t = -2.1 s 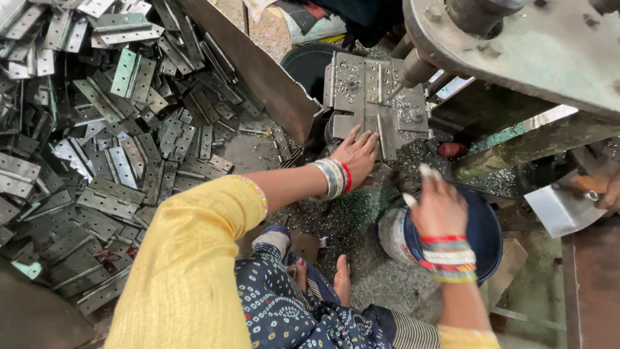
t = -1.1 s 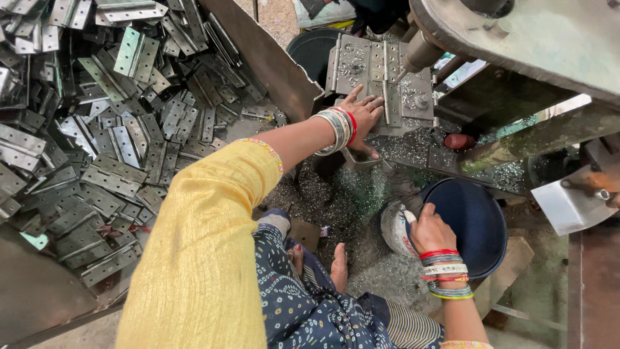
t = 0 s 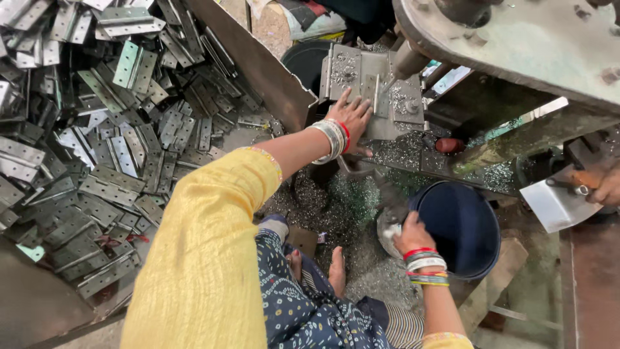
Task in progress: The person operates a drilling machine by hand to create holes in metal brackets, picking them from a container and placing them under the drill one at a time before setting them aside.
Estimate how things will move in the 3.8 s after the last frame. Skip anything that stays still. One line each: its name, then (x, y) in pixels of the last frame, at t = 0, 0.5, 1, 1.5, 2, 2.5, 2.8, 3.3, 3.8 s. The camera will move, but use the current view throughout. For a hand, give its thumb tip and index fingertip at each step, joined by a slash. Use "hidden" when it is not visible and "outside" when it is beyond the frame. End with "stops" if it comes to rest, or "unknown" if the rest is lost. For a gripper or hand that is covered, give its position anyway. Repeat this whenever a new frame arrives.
steel hinge with holes: (377, 94) (376, 86) (373, 81) (376, 78) (376, 123) (411, 160) (396, 128) (378, 120) (373, 114)
cloth-wrapped drill lever: (393, 203) (387, 208) (401, 193) (382, 212) (405, 192) (402, 187) (400, 184) (397, 177) (399, 191)
left hand: (371, 156)/(369, 104) (374, 150)/(370, 98) (382, 140)/(371, 92) (381, 134)/(373, 88) (363, 150)/(377, 137) (401, 151)/(397, 148) (380, 116)/(377, 115) (371, 143)/(368, 128) (372, 137)/(363, 118)
right hand: (390, 236)/(414, 215) (383, 236)/(409, 214) (400, 224)/(425, 209) (376, 239)/(404, 220) (407, 220)/(425, 208) (414, 188)/(434, 164) (409, 147)/(418, 134) (390, 165)/(399, 144) (407, 219)/(424, 211)

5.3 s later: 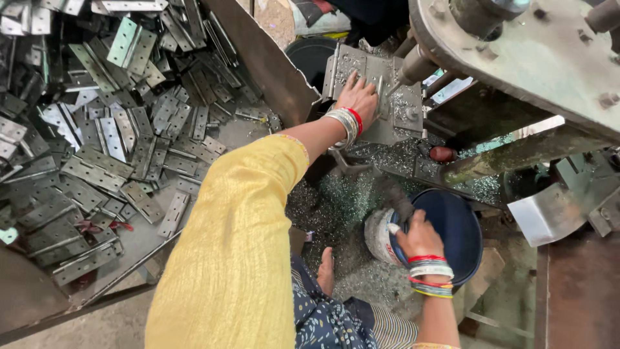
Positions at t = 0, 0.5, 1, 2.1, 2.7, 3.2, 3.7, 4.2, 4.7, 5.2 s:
steel hinge with holes: (380, 95) (380, 87) (379, 86) (381, 80) stops
steel hinge with holes: (131, 46) (131, 46) (131, 46) (131, 46) (131, 46) (122, 53) (146, 70) (167, 110) (312, 161) (347, 195)
cloth-wrapped drill lever: (397, 199) (382, 209) (400, 195) (374, 207) (392, 190) (390, 189) (392, 190) (398, 191) (434, 203) (434, 203)
left hand: (374, 114)/(369, 99) (373, 115)/(370, 100) (381, 137)/(369, 105) (343, 107)/(334, 85) (168, 110)/(152, 90) (131, 66)/(117, 38) (155, 98)/(141, 77) (178, 125)/(158, 117) (301, 174)/(301, 156) (337, 199)/(335, 187)
right hand: (393, 232)/(418, 216) (379, 242)/(404, 222) (395, 224)/(421, 212) (382, 232)/(404, 217) (391, 216)/(423, 207) (389, 218)/(422, 204) (391, 217)/(423, 207) (392, 214)/(423, 202) (358, 200)/(380, 165) (360, 204)/(357, 195)

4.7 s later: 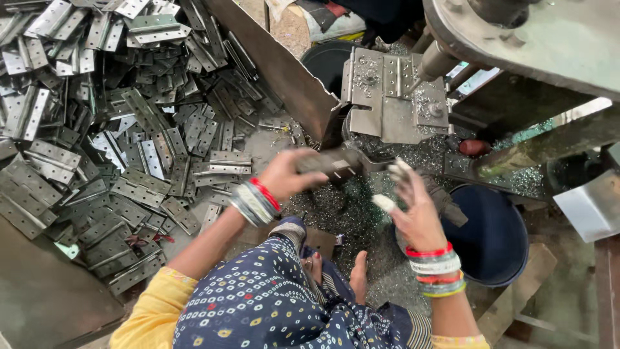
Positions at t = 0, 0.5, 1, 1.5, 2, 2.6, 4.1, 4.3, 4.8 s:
steel hinge with holes: (398, 77) (398, 77) (398, 77) (398, 77) (398, 77) (400, 59) (398, 62) (402, 63) (396, 58)
steel hinge with holes: (329, 164) (368, 195) (393, 168) (408, 132) (403, 119) (402, 101) (398, 106) (401, 106) (396, 100)
cloth-wrapped drill lever: (441, 202) (441, 202) (441, 202) (441, 202) (448, 194) (423, 204) (411, 209) (421, 205) (423, 195)
left hand: (319, 177)/(318, 160) (357, 201)/(355, 188) (355, 194)/(339, 158) (386, 186)/(384, 147) (395, 176)/(394, 118) (394, 163)/(396, 107) (387, 164)/(391, 104) stops
right hand: (379, 200)/(400, 163) (382, 205)/(378, 195) (404, 185)/(404, 173) (413, 168)/(416, 145) (444, 219)/(461, 209) (431, 230)/(442, 218) (422, 236)/(435, 217) (426, 235)/(438, 218) (427, 226)/(446, 211)

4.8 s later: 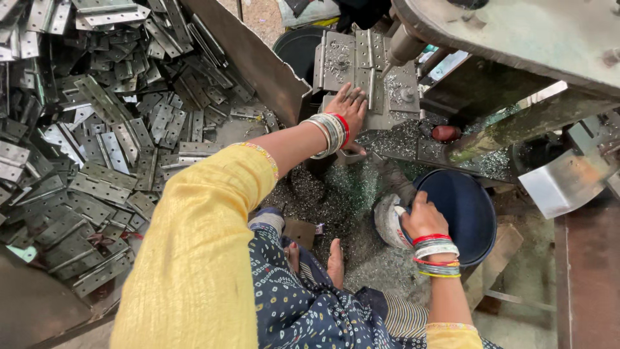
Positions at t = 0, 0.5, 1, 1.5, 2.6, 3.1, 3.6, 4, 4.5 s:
steel hinge with holes: (371, 90) (372, 88) (369, 86) (369, 85) (374, 73) (369, 67) (371, 69) (375, 113) (407, 162)
cloth-wrapped drill lever: (398, 183) (388, 196) (394, 190) (400, 186) (389, 197) (380, 208) (382, 204) (405, 185) (417, 186)
left hand: (365, 157)/(365, 97) (369, 153)/(368, 94) (369, 153)/(365, 94) (377, 152)/(366, 95) (374, 144)/(366, 86) (384, 130)/(368, 82) (381, 133)/(367, 80) (371, 160)/(370, 124) (399, 157)/(400, 149)
right hand: (404, 215)/(422, 199) (387, 229)/(412, 210) (394, 224)/(418, 206) (402, 216)/(426, 200) (383, 226)/(412, 204) (379, 234)/(408, 211) (374, 234)/(406, 210) (408, 212)/(425, 204) (404, 198)/(437, 167)

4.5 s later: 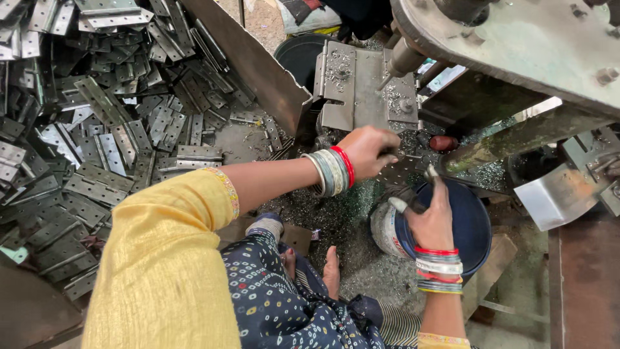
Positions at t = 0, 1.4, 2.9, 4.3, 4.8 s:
steel hinge with holes: (399, 165) (371, 113) (367, 94) (365, 84) (364, 81)
cloth-wrapped drill lever: (409, 194) (409, 194) (396, 187) (392, 190) (386, 198)
left hand: (391, 160)/(392, 152) (369, 136)/(360, 121) (370, 144)/(357, 104) (368, 144)/(360, 95) (364, 145)/(357, 92)
right hand: (396, 201)/(429, 170) (398, 192)/(416, 167) (407, 215)/(417, 198) (405, 221)/(415, 205) (395, 221)/(406, 205)

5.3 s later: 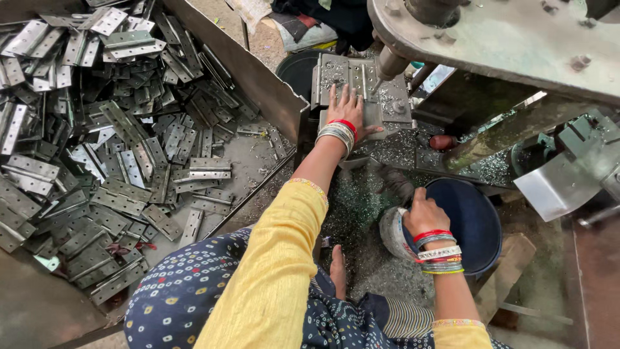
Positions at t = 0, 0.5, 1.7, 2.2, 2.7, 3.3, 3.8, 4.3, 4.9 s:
steel hinge with holes: (363, 81) (371, 81) (370, 98) (370, 98) (370, 98) (370, 98) (370, 98) hidden hidden
cloth-wrapped drill lever: (400, 185) (391, 210) (402, 198) stops
left hand: (383, 130)/(359, 90) (385, 125)/(364, 86) (172, 221)/(152, 178) (313, 313)/(339, 271) (293, 305)/(317, 266) (276, 284)/(293, 247) (246, 290)/(263, 253) (289, 237)/(284, 223) (325, 297)/(323, 293)
right hand: (406, 212)/(422, 194) (399, 233)/(412, 211) (467, 98)/(511, 62) (501, 97)/(501, 99) (435, 179)/(438, 176) (308, 293)/(311, 284) (283, 299)/(289, 283) (293, 301)/(298, 278) (314, 291)/(318, 271)

